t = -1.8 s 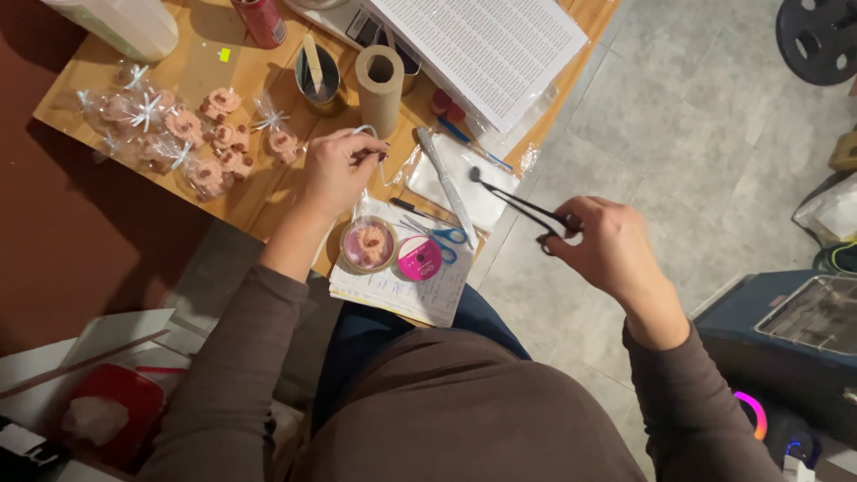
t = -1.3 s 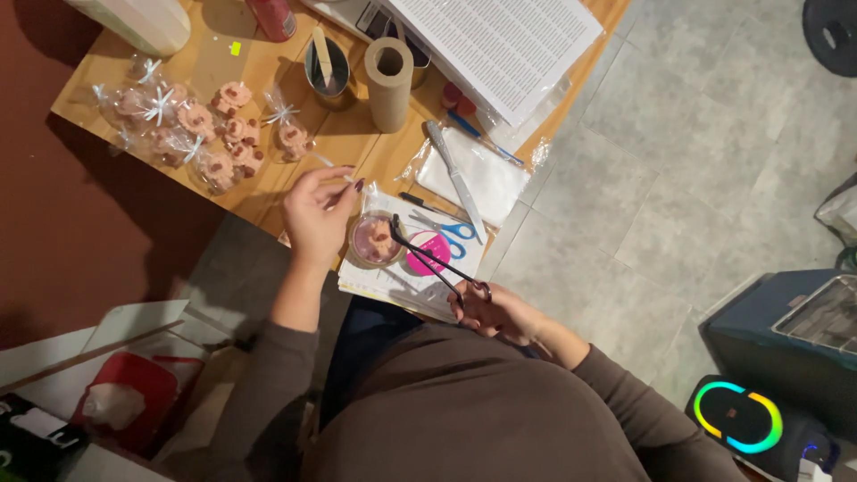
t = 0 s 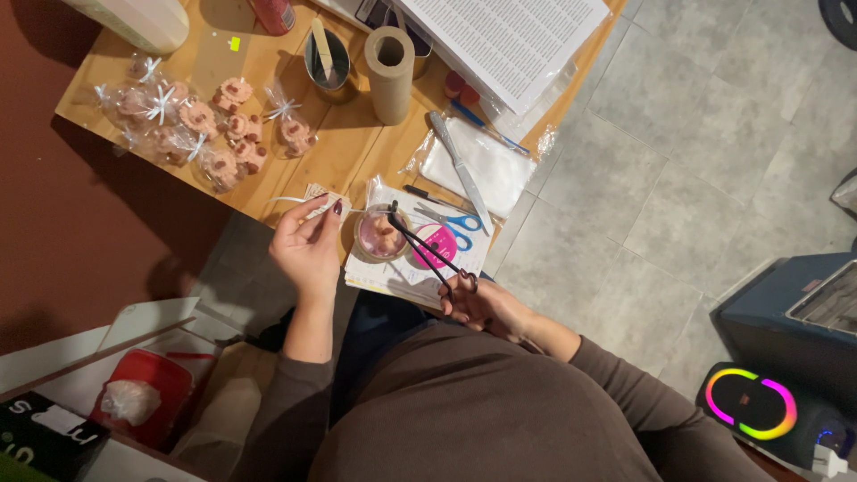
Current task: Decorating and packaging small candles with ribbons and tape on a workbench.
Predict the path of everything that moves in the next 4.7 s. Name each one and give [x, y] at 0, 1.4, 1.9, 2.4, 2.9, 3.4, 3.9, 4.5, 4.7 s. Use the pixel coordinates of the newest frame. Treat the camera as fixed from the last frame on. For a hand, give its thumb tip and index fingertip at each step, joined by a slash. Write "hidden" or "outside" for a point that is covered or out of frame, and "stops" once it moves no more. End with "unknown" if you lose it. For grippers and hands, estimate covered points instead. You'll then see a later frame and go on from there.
black wick trimmer scissors: [428, 252] [457, 302] [464, 303] [464, 304] [464, 301] [457, 146] [448, 142] stops
thin white ribbon piece: [337, 205] [395, 291] [399, 295] [396, 297] [395, 296] [390, 276] [389, 244] [375, 260] [371, 254]
left hand: [336, 207]/[323, 199] [392, 290]/[412, 280] [393, 293]/[419, 277] [395, 292]/[419, 274] [392, 290]/[419, 272] [381, 270]/[384, 222] [355, 227]/[329, 203] [320, 235]/[298, 229] [316, 239]/[293, 230]
right hand: [464, 275]/[443, 295] [501, 320]/[494, 318] [512, 315]/[497, 321] [506, 318]/[499, 324] [511, 319]/[509, 321] [496, 173]/[493, 159] [416, 278]/[405, 246] [426, 276]/[407, 258] [427, 273]/[418, 269]

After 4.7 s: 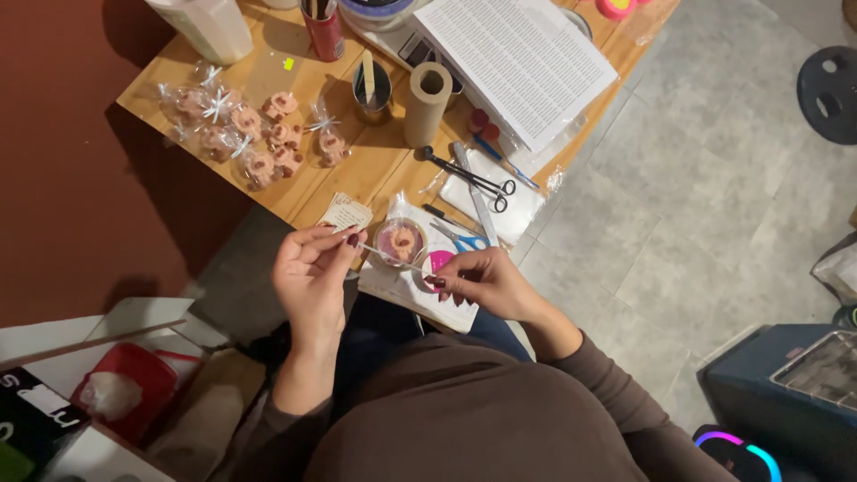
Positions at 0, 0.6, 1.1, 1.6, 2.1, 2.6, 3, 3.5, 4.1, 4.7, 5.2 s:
thin white ribbon piece: [395, 261] [433, 271] [420, 250] [412, 230] [413, 234] [415, 229] [413, 226] [406, 238] [414, 240] [418, 224] [407, 220]
left hand: [350, 241]/[331, 231] [418, 277]/[424, 262] [394, 252]/[392, 247] [396, 225]/[392, 222] [403, 243]/[401, 229] [406, 238]/[406, 220] [409, 239]/[409, 219] [404, 238]/[408, 230] [411, 246]/[416, 238] [407, 236]/[409, 227] [395, 216]/[392, 209]
right hand: [443, 285]/[434, 282] [453, 272]/[453, 277] [443, 259]/[443, 258] [431, 231]/[431, 220] [426, 232]/[423, 234] [421, 231]/[419, 224] [421, 222]/[422, 217] [466, 213]/[464, 205] [451, 191]/[448, 198] [428, 227]/[422, 225] [420, 223]/[430, 230]

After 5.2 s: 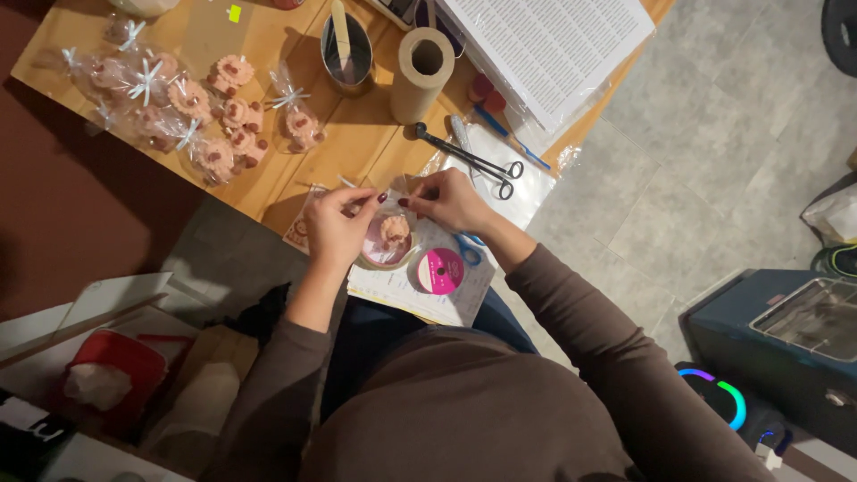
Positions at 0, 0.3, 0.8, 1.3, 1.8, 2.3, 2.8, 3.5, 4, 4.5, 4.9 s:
left hand: [376, 199]/[371, 190] [361, 214]/[358, 200] [374, 215]/[357, 188] [380, 215]/[378, 207] [380, 217]/[382, 203] [376, 214]/[380, 204] [375, 215]/[374, 207] [377, 218]/[376, 213] [382, 223]/[376, 221] [346, 217]/[337, 221] [340, 225]/[332, 226]
right hand: [406, 204]/[417, 210] [408, 205]/[414, 206] [408, 208]/[414, 201] [420, 220]/[402, 207] [402, 212]/[404, 208] [400, 228]/[398, 215] [398, 215]/[397, 209] [397, 221]/[391, 211] [397, 214]/[398, 209] [417, 200]/[420, 197] [429, 198]/[421, 188]

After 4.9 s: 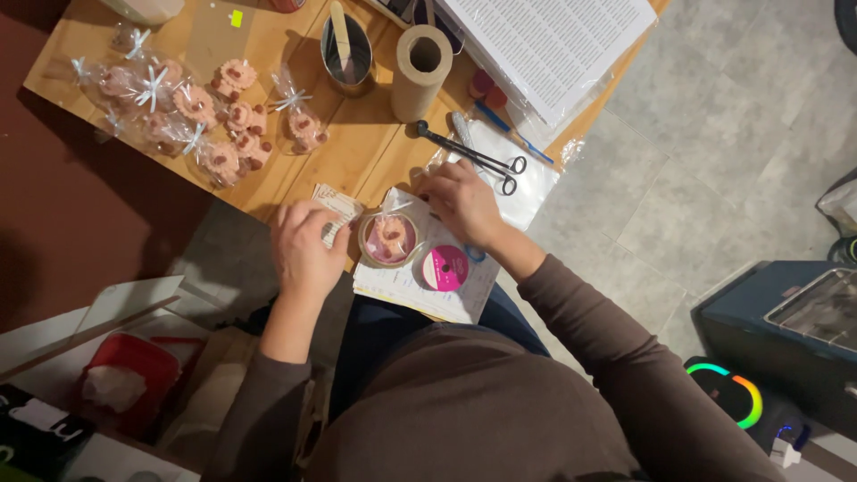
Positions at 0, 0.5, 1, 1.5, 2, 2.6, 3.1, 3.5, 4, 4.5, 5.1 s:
left hand: [345, 228]/[337, 229] [383, 219]/[378, 211] [387, 221]/[382, 212] [377, 205]/[373, 182] [373, 202]/[380, 194] [374, 196]/[374, 188] [383, 218]/[369, 184] [387, 220]/[371, 187] [387, 219]/[381, 199] [383, 208]/[380, 201] [378, 207]/[371, 200]
right hand: [432, 201]/[424, 191] [391, 205]/[393, 199] [390, 188]/[394, 194] [394, 201]/[394, 195] [400, 195]/[392, 194] [395, 202]/[396, 200] [392, 200]/[392, 194] [389, 196]/[392, 191] [390, 197]/[381, 162] [406, 204]/[401, 199] [402, 208]/[401, 205]

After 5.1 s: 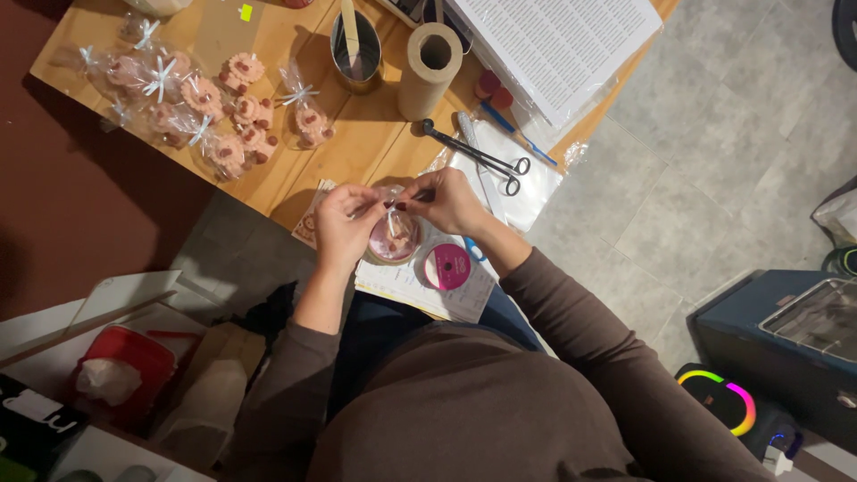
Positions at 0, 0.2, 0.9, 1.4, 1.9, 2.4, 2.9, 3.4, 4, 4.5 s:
left hand: [382, 202]/[375, 195] [381, 200]/[378, 175] [379, 208]/[374, 198] [359, 208]/[362, 197] [363, 215]/[358, 187] [387, 211]/[371, 177] [381, 216]/[372, 206] [368, 208]/[366, 209] [373, 220]/[390, 211] [385, 215]/[385, 206]
right hand: [406, 204]/[405, 201] [405, 205]/[404, 200] [407, 201]/[405, 197] [416, 197]/[419, 191] [409, 213]/[400, 181] [398, 175]/[396, 186] [410, 204]/[403, 199] [412, 201]/[415, 197] [413, 203]/[414, 194] [404, 214]/[395, 208]

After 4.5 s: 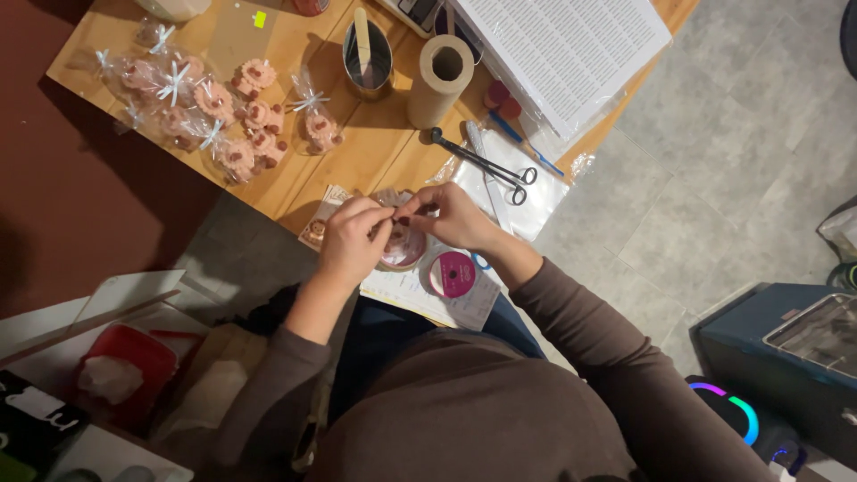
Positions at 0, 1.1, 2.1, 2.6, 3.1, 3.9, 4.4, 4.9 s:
left hand: [392, 222]/[393, 213] [384, 227]/[387, 219] [382, 224]/[378, 216] [382, 226]/[380, 218] [378, 225]/[378, 219] [369, 214]/[370, 211] [396, 229]/[382, 225] [392, 227]/[385, 224]

